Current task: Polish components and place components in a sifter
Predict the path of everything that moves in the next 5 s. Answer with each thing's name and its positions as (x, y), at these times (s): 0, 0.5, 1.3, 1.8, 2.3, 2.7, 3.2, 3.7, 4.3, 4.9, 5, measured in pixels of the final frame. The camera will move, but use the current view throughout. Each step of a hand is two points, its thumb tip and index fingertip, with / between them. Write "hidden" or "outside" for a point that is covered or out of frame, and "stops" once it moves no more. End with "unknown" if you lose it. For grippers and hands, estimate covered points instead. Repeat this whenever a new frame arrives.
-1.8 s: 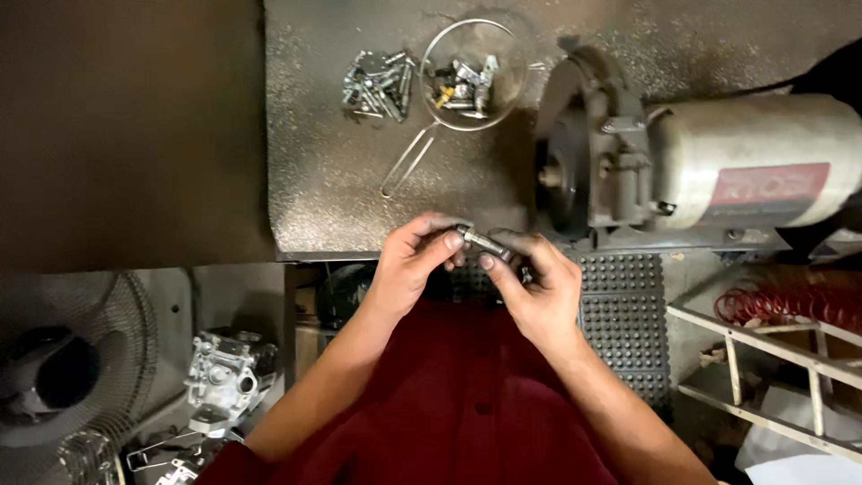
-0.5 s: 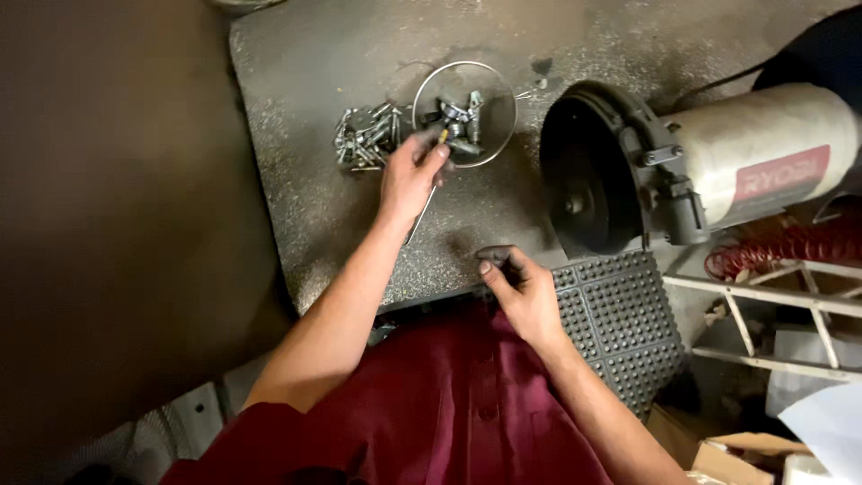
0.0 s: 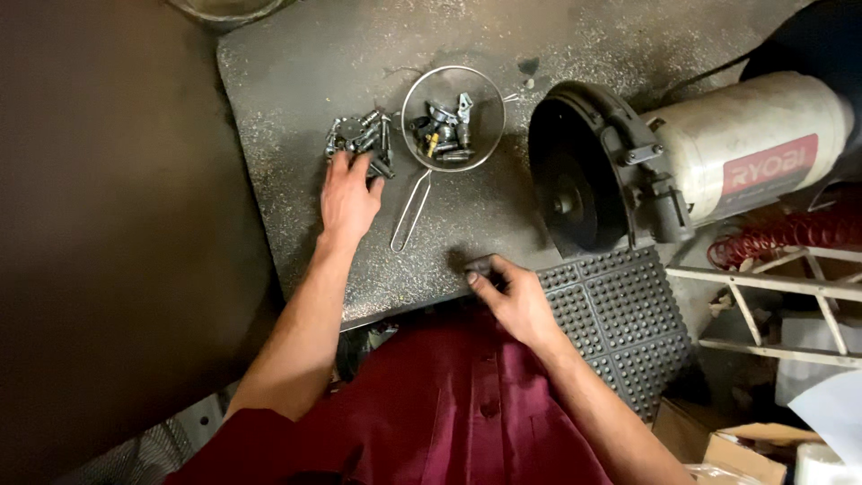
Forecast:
thin metal pin with a thicker collar: hidden hidden hidden (429, 225) (523, 276) (573, 279) (608, 269) (606, 265) stops
left hand: (380, 183)/(371, 159) (374, 160)/(368, 158) (385, 167)/(371, 153) (428, 238)/(427, 224) (509, 277)/(508, 263) (549, 279)/(546, 265) (584, 268)/(581, 260) (584, 264)/(580, 262) stops
right hand: (465, 272)/(475, 277) (473, 289)/(485, 296) (486, 299)/(491, 300) (468, 271)/(481, 259) (541, 287)/(539, 283) (596, 292)/(592, 286) (634, 279)/(628, 280) (632, 278)/(624, 287) (627, 262)/(627, 293) (626, 259)/(619, 281) (624, 259)/(620, 282)

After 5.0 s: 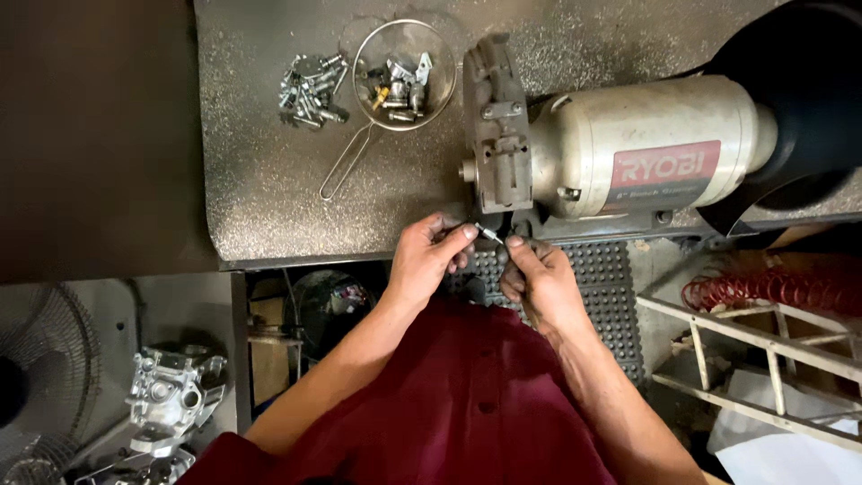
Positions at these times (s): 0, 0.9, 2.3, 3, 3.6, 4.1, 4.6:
left hand: (473, 231)/(471, 235) (476, 231)/(474, 239) (474, 227)/(472, 230) (471, 234)/(471, 238) (490, 246)/(488, 243) (509, 256)/(507, 255) (500, 244)/(494, 245)

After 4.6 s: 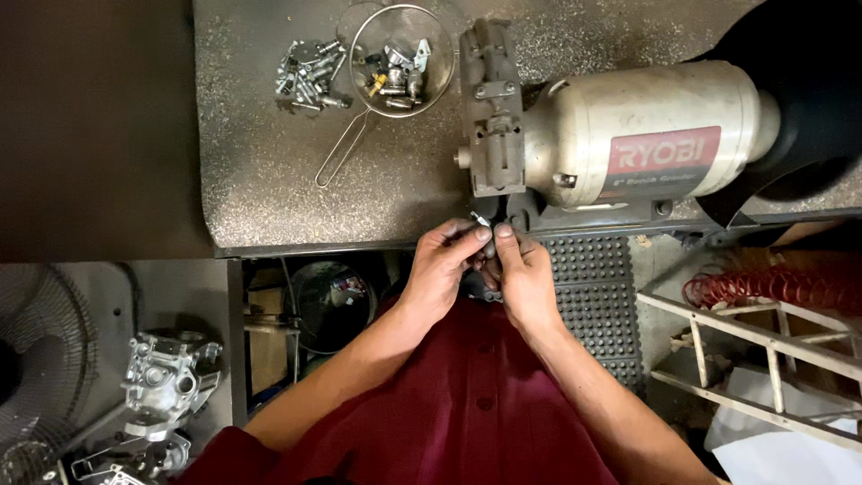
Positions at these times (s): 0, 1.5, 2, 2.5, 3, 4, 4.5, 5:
left hand: (493, 232)/(488, 234) (501, 238)/(495, 242) (499, 234)/(493, 239) (499, 233)/(494, 235) (478, 234)/(474, 230) (462, 216)/(459, 223) (464, 223)/(461, 220) (469, 219)/(466, 218)
right hand: (505, 228)/(490, 254) (507, 233)/(493, 262) (508, 231)/(492, 264) (503, 224)/(487, 262) (506, 235)/(495, 254) (511, 220)/(498, 258) (516, 218)/(502, 256) (521, 215)/(500, 250)

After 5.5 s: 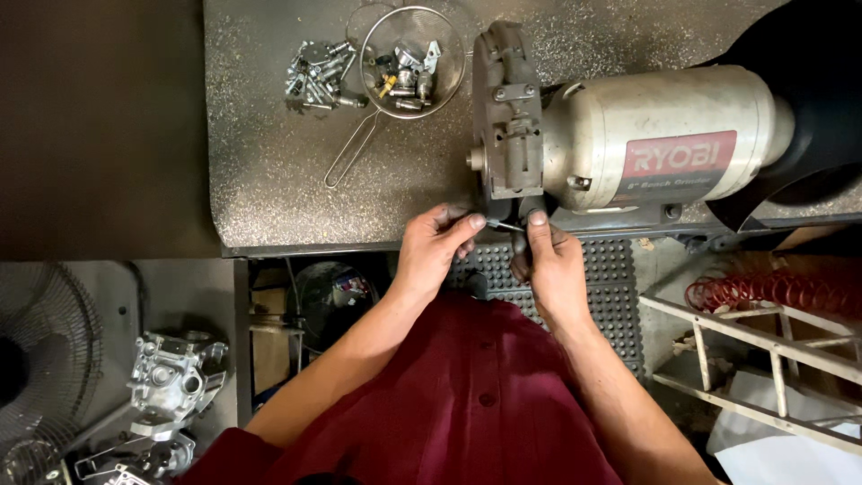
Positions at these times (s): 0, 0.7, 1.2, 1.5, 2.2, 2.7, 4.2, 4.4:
right hand: (537, 209)/(514, 250) (538, 207)/(513, 249) (527, 234)/(520, 247) (527, 229)/(513, 241) (527, 224)/(515, 241) (527, 224)/(516, 239) (535, 218)/(516, 242) (533, 218)/(512, 242)

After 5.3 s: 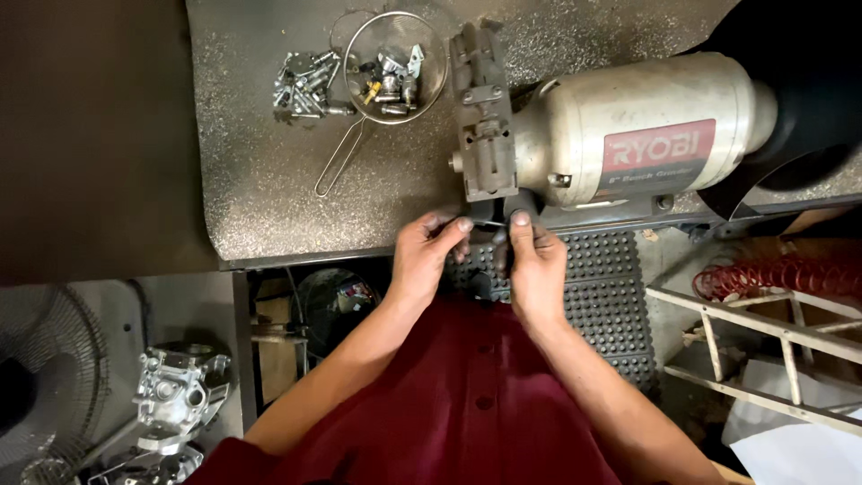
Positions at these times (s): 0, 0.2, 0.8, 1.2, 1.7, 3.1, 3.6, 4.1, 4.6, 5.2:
thin metal pin with a thicker collar: (488, 224) (488, 221) (487, 222) (485, 220) (478, 218) (463, 222) (480, 241) (465, 238) (465, 215) (473, 224)
left hand: (470, 222)/(469, 225) (473, 222)/(471, 227) (469, 221)/(468, 231) (466, 219)/(464, 230) (458, 213)/(457, 224) (436, 226)/(435, 230) (454, 274)/(448, 260) (443, 246)/(447, 241) (453, 209)/(443, 198) (452, 200)/(435, 183)
right hand: (520, 212)/(497, 243) (523, 210)/(498, 241) (522, 207)/(496, 240) (519, 204)/(493, 244) (513, 208)/(488, 246) (479, 234)/(468, 246) (467, 255)/(467, 257) (478, 260)/(481, 258) (473, 230)/(477, 233) (488, 246)/(488, 251)

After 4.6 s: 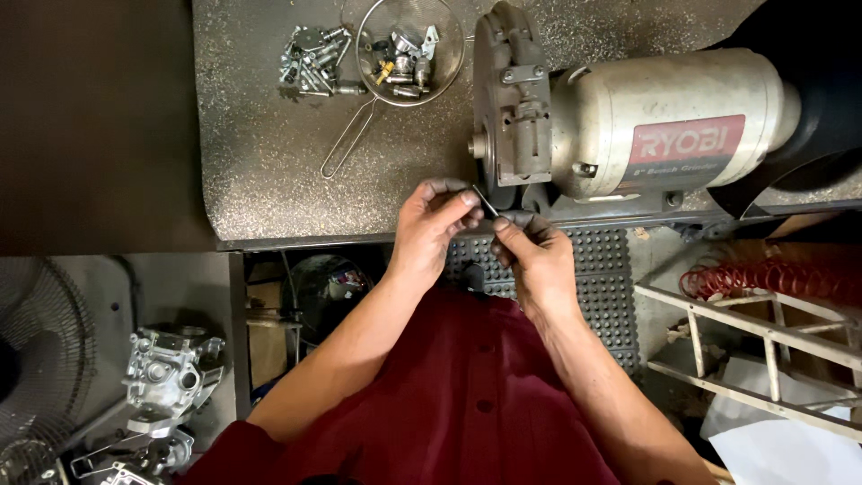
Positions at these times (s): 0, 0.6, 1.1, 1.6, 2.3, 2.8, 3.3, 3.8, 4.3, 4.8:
thin metal pin with a thicker collar: (486, 203) (493, 213) (493, 211) (490, 206) (494, 213) (490, 211) (492, 220) (497, 219) (501, 225) (496, 216)
left hand: (475, 197)/(464, 185) (475, 187)/(457, 169) (476, 189)/(458, 166) (493, 218)/(489, 216) (497, 224)/(493, 226) (493, 213)/(487, 221) (496, 221)/(490, 230) (500, 222)/(495, 228) (505, 226)/(501, 234) (503, 221)/(498, 227)
right hand: (493, 220)/(496, 223) (508, 236)/(506, 241) (506, 225)/(500, 232) (507, 224)/(501, 232) (502, 233)/(500, 235) (506, 236)/(502, 244) (502, 245)/(502, 252) (509, 241)/(511, 248) (515, 248)/(515, 251) (516, 238)/(523, 232)

